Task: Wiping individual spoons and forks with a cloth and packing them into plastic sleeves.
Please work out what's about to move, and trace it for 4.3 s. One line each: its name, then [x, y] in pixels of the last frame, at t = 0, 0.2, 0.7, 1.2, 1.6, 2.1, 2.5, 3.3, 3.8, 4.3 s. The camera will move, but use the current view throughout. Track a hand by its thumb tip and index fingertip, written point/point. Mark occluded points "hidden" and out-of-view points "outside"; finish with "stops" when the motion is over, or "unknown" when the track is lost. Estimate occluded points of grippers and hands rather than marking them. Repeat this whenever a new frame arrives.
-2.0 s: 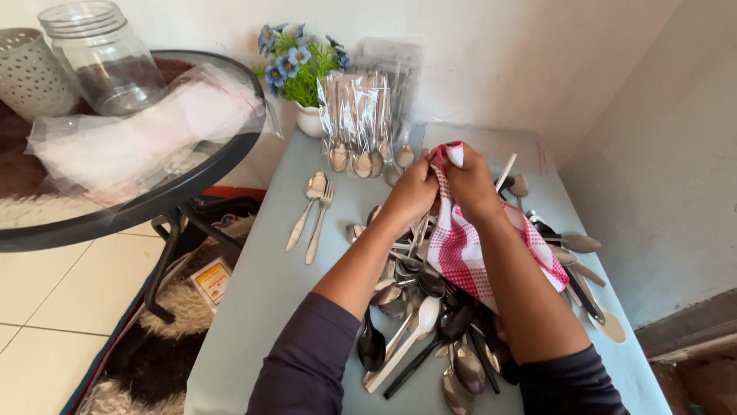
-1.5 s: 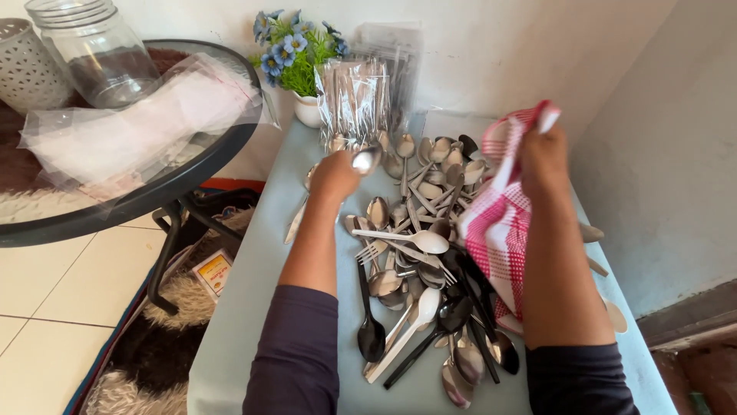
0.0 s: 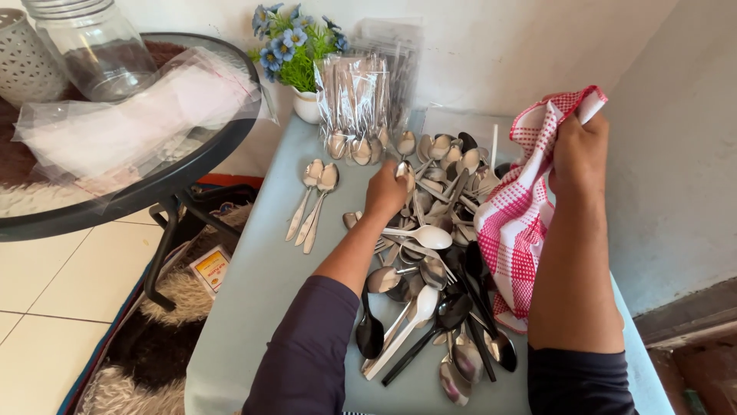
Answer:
red and white checkered cloth: [521, 207] [518, 207] [500, 207] [472, 222] [469, 224] [463, 220] stops
steel spoon: [404, 190] [396, 186] [396, 164] [434, 173] [434, 174] [436, 168] stops
left hand: [401, 175]/[401, 169] [390, 168]/[388, 157] [393, 142]/[384, 117] [441, 158]/[442, 148] [437, 162]/[433, 145] [437, 165]/[439, 135] [438, 167]/[444, 127] [442, 162]/[439, 150] [447, 166]/[449, 163] [451, 166]/[455, 166]
right hand: [562, 119]/[544, 109] [560, 126]/[540, 111] [530, 125]/[514, 133] [462, 145]/[466, 159] [447, 148]/[442, 147] [447, 144]/[445, 135] [448, 149]/[443, 135] [460, 136]/[446, 138] [469, 145]/[460, 141] [456, 130]/[448, 131]

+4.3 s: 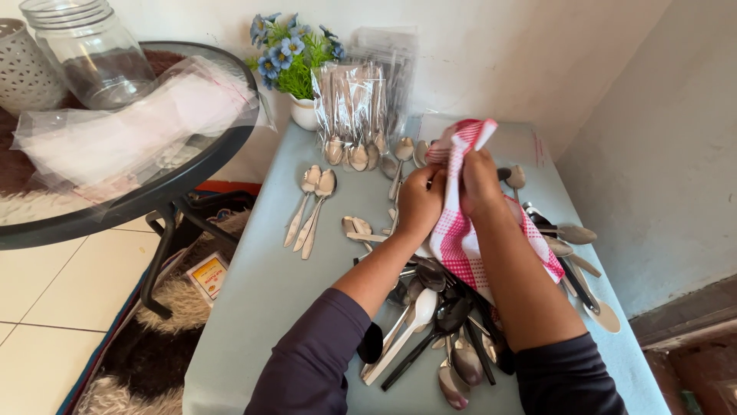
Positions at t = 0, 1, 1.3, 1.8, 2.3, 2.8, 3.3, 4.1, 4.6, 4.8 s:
red and white checkered cloth: [458, 221] [460, 220] [459, 220] [458, 221] [456, 220] [455, 222] [456, 222] [463, 228] [475, 231] [461, 226]
steel spoon: [435, 168] [440, 171] [441, 170] [445, 163] [438, 163] [434, 146] [440, 138] [444, 140] [412, 139] [396, 131]
left hand: [448, 172]/[453, 172] [453, 171]/[453, 174] [434, 165]/[445, 174] [444, 164]/[450, 171] [447, 165]/[449, 169] [436, 160]/[438, 154] [434, 167]/[435, 165] [413, 158]/[409, 141] [402, 138]/[412, 131] [373, 128]/[381, 116]
right hand: [453, 136]/[445, 137] [462, 148]/[456, 141] [454, 150]/[452, 140] [468, 144]/[454, 144] [453, 145]/[447, 141] [444, 145]/[434, 141] [442, 144]/[439, 139] [432, 149]/[434, 138] [415, 165]/[414, 155] [440, 155]/[429, 161]

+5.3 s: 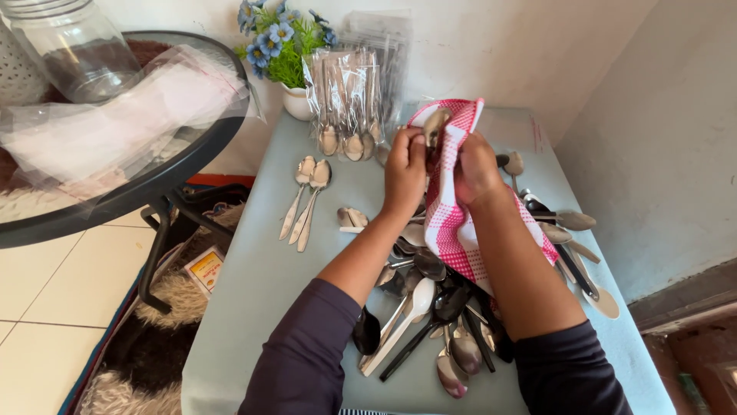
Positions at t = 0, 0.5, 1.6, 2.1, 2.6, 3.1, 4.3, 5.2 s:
steel spoon: [432, 141] [437, 150] [433, 159] [423, 152] [424, 160] [426, 162] [426, 161] [421, 147]
left hand: [423, 139]/[428, 134] [444, 153]/[449, 142] [440, 160]/[433, 140] [423, 149]/[409, 129] [435, 150]/[430, 140] [436, 155]/[435, 144] [435, 153]/[435, 134] [425, 143]/[422, 126]
right hand: [451, 130]/[440, 130] [465, 129]/[444, 138] [451, 135]/[448, 131] [450, 132]/[444, 129] [445, 142]/[439, 133] [438, 141]/[438, 130] [451, 142]/[441, 132] [435, 137]/[432, 129]

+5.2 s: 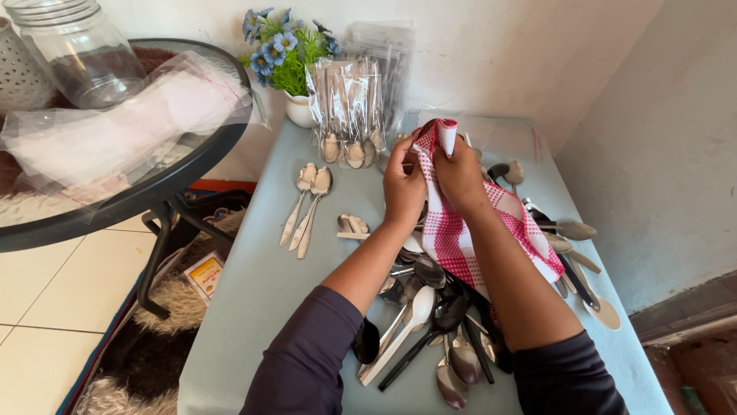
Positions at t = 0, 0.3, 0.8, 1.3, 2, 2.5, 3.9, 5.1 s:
red and white checkered cloth: [456, 224] [454, 223] [468, 229] [457, 218] [461, 208] [462, 206] [469, 212] [456, 216]
steel spoon: [420, 156] [423, 151] [389, 141] [430, 158] [359, 165] [326, 191] [322, 201] [322, 201]
steel spoon: hidden hidden hidden hidden hidden hidden [382, 180] [400, 148]
left hand: [425, 152]/[422, 135] [424, 151]/[417, 135] [387, 142]/[383, 130] [433, 160]/[431, 138] [375, 174]/[367, 144] [325, 187]/[325, 173] [382, 140]/[376, 131] [350, 134]/[344, 134]
right hand: [435, 146]/[432, 138] [435, 155]/[423, 156] [409, 174]/[397, 178] [459, 134]/[443, 139] [489, 140]/[476, 144] [487, 135]/[475, 139] [499, 130]/[484, 135] [464, 141]/[445, 147]

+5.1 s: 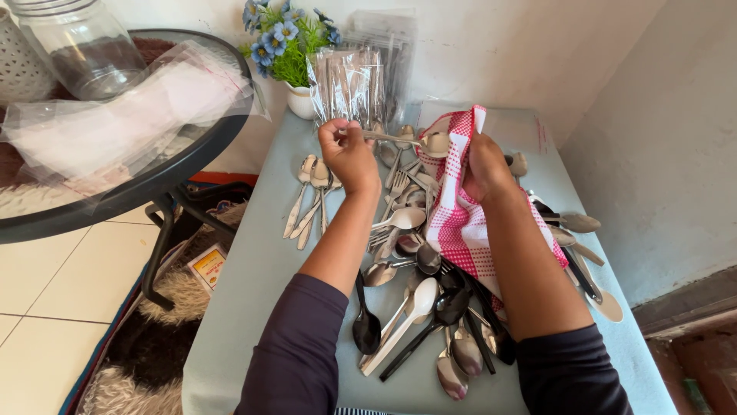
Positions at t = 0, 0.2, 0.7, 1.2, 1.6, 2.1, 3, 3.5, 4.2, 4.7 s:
steel spoon: [403, 141] [405, 142] [455, 162] [447, 157] [448, 157] [455, 143] [450, 149] [440, 141] [448, 156] [448, 153]
left hand: [353, 126]/[346, 126] [373, 126]/[365, 123] [437, 172]/[445, 167] [439, 167]/[448, 167] [440, 163]/[447, 175] [436, 157]/[444, 162] [452, 164]/[455, 167] [436, 155]/[442, 155] [443, 166]/[446, 168] [443, 161]/[446, 167]
right hand: [468, 133]/[449, 139] [450, 140]/[445, 134] [487, 127]/[493, 118] [459, 133]/[467, 116] [472, 127]/[471, 117] [493, 126]/[481, 123] [471, 122]/[465, 124] [448, 139]/[452, 121] [468, 131]/[468, 127] [471, 124]/[466, 129]

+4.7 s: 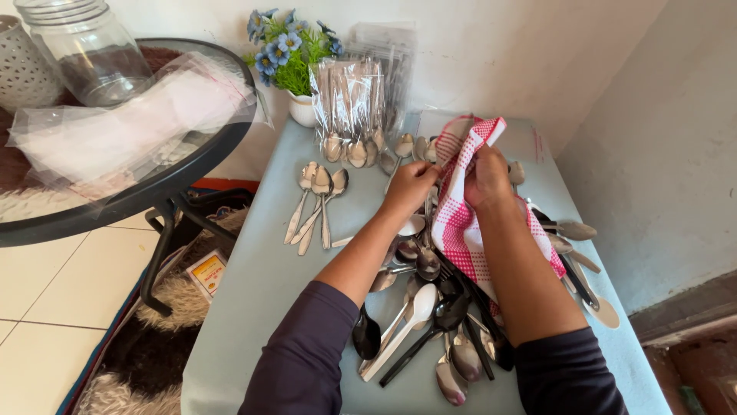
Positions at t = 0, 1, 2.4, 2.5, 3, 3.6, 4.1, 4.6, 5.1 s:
steel spoon: [446, 161] [446, 160] [449, 160] [448, 154] [443, 143] [442, 166] [449, 167] [448, 135] [462, 136]
right hand: [469, 134]/[463, 139] [463, 152]/[461, 136] [471, 143]/[464, 140] [469, 143]/[460, 137] [444, 153]/[445, 142] [467, 141]/[465, 136] [472, 138]/[463, 143] [440, 147]/[439, 140] [469, 145]/[462, 142]

